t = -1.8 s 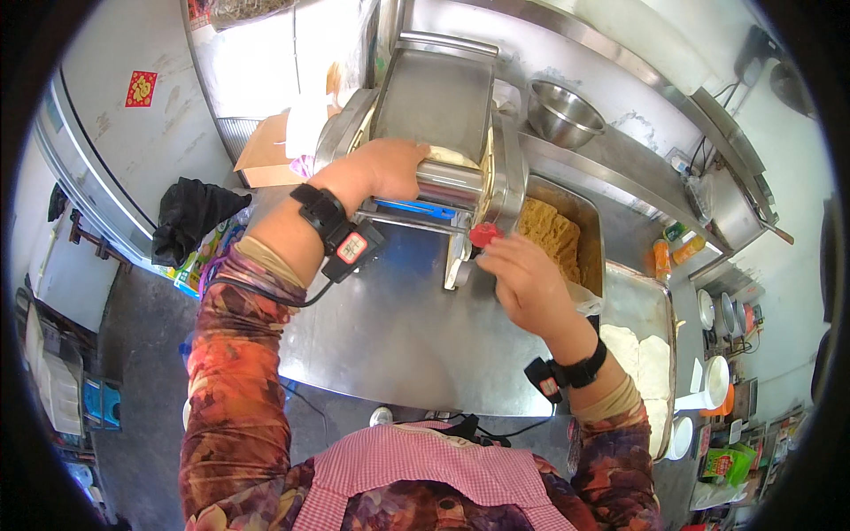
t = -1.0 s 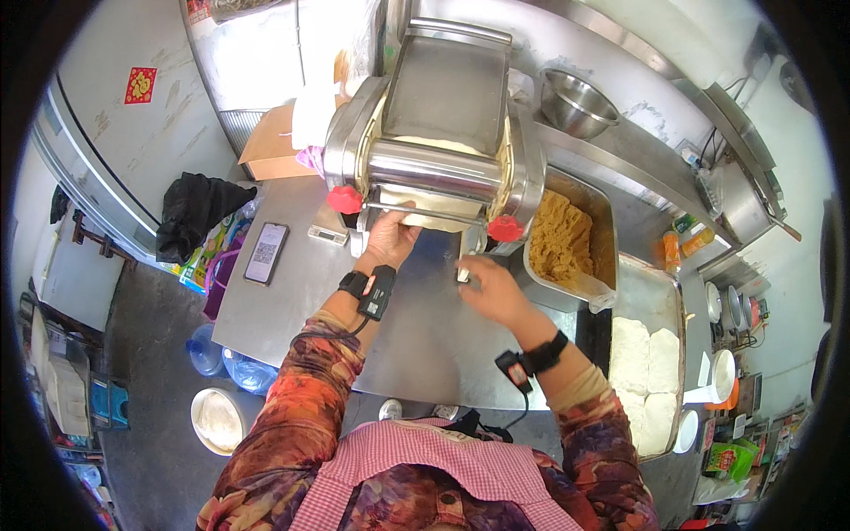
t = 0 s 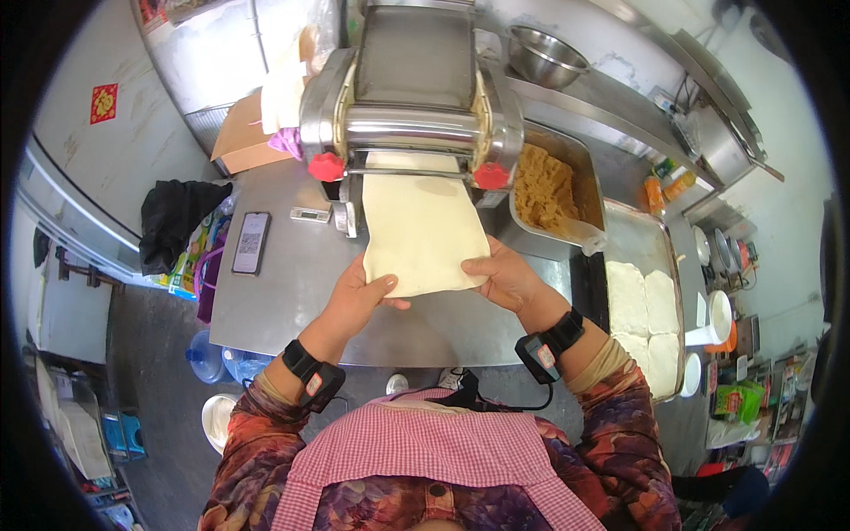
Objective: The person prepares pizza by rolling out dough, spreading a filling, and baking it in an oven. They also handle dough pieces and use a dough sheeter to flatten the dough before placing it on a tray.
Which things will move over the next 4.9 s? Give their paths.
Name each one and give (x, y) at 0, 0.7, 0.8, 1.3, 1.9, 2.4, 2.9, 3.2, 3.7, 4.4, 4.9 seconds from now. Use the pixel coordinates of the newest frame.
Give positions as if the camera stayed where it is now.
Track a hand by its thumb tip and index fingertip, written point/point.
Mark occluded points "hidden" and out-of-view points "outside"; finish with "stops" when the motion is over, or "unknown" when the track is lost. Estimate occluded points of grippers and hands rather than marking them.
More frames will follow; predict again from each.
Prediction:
flat dough sheet: (421, 230) (631, 283) (643, 264) (629, 217) (624, 224) (620, 225) (615, 222) (619, 221) (628, 222) (619, 228) (619, 228)
left hand: (394, 276)/(395, 247) (596, 258)/(595, 254) (624, 227)/(622, 228) (619, 231)/(616, 234) (610, 246)/(611, 243) (613, 286)/(624, 280) (584, 275)/(592, 271) (557, 270)/(565, 264) (527, 271)/(534, 268) (509, 286)/(515, 283) (372, 305)/(371, 293)
right hand: (462, 264)/(450, 233) (671, 284)/(648, 262) (673, 258)/(660, 243) (646, 245)/(640, 235) (643, 253)/(643, 250) (643, 243)/(642, 242) (629, 234)/(629, 231) (607, 203)/(600, 196) (610, 210)/(615, 197) (631, 256)/(632, 248) (645, 275)/(644, 265)

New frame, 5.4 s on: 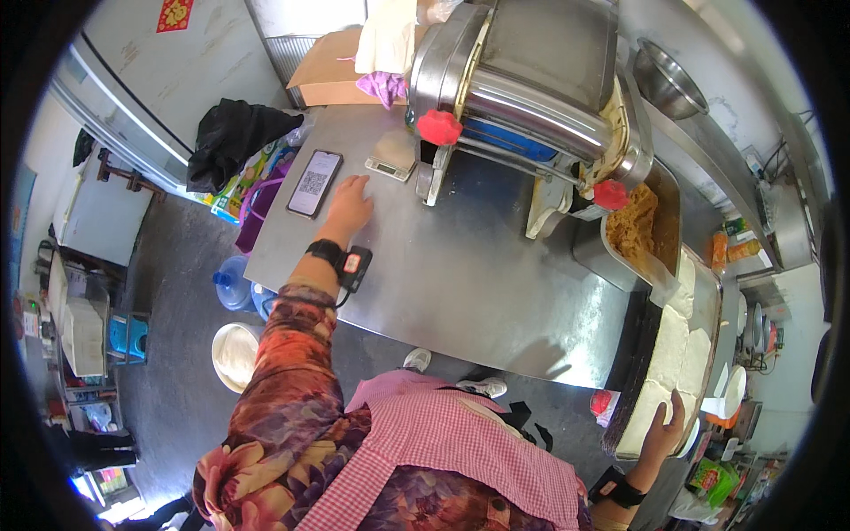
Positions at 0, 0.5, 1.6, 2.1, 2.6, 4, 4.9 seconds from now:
lump of dough: hidden hidden hidden hidden hidden (700, 432) (701, 413)
left hand: (363, 200)/(360, 177) (371, 180)/(370, 179) (663, 424)/(668, 419) (678, 462)/(677, 464) (691, 441)/(688, 440) (708, 426)/(705, 431) (706, 404)/(702, 407)
right hand: (666, 407)/(677, 393) (652, 443)/(664, 428) (656, 517)/(662, 512) (683, 480)/(685, 476) (697, 451)/(694, 449) (701, 431)/(700, 428) (694, 429)/(694, 427)

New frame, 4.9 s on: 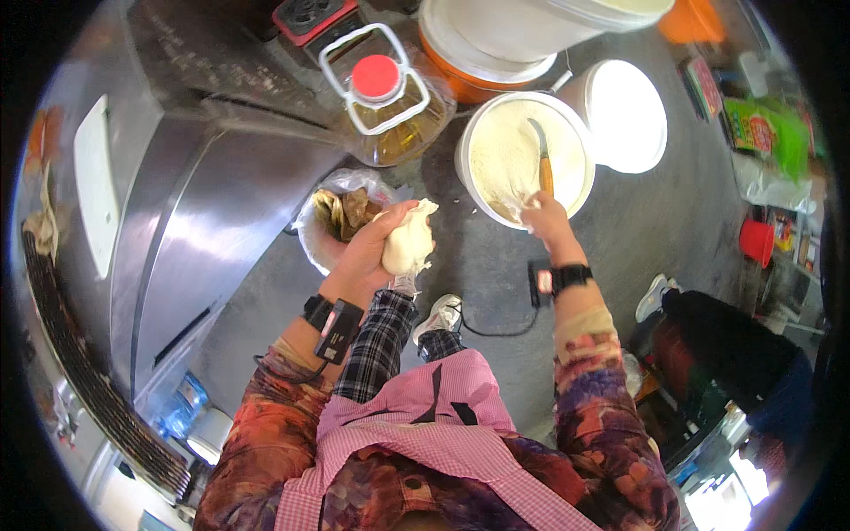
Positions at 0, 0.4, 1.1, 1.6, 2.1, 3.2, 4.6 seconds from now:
lump of dough: (409, 239) (396, 360) outside outside outside (111, 498) hidden
left hand: (397, 207)/(419, 205) (410, 327)/(415, 278) outside unknown
right hand: (522, 212)/(523, 202) (420, 351)/(424, 301) outside unknown

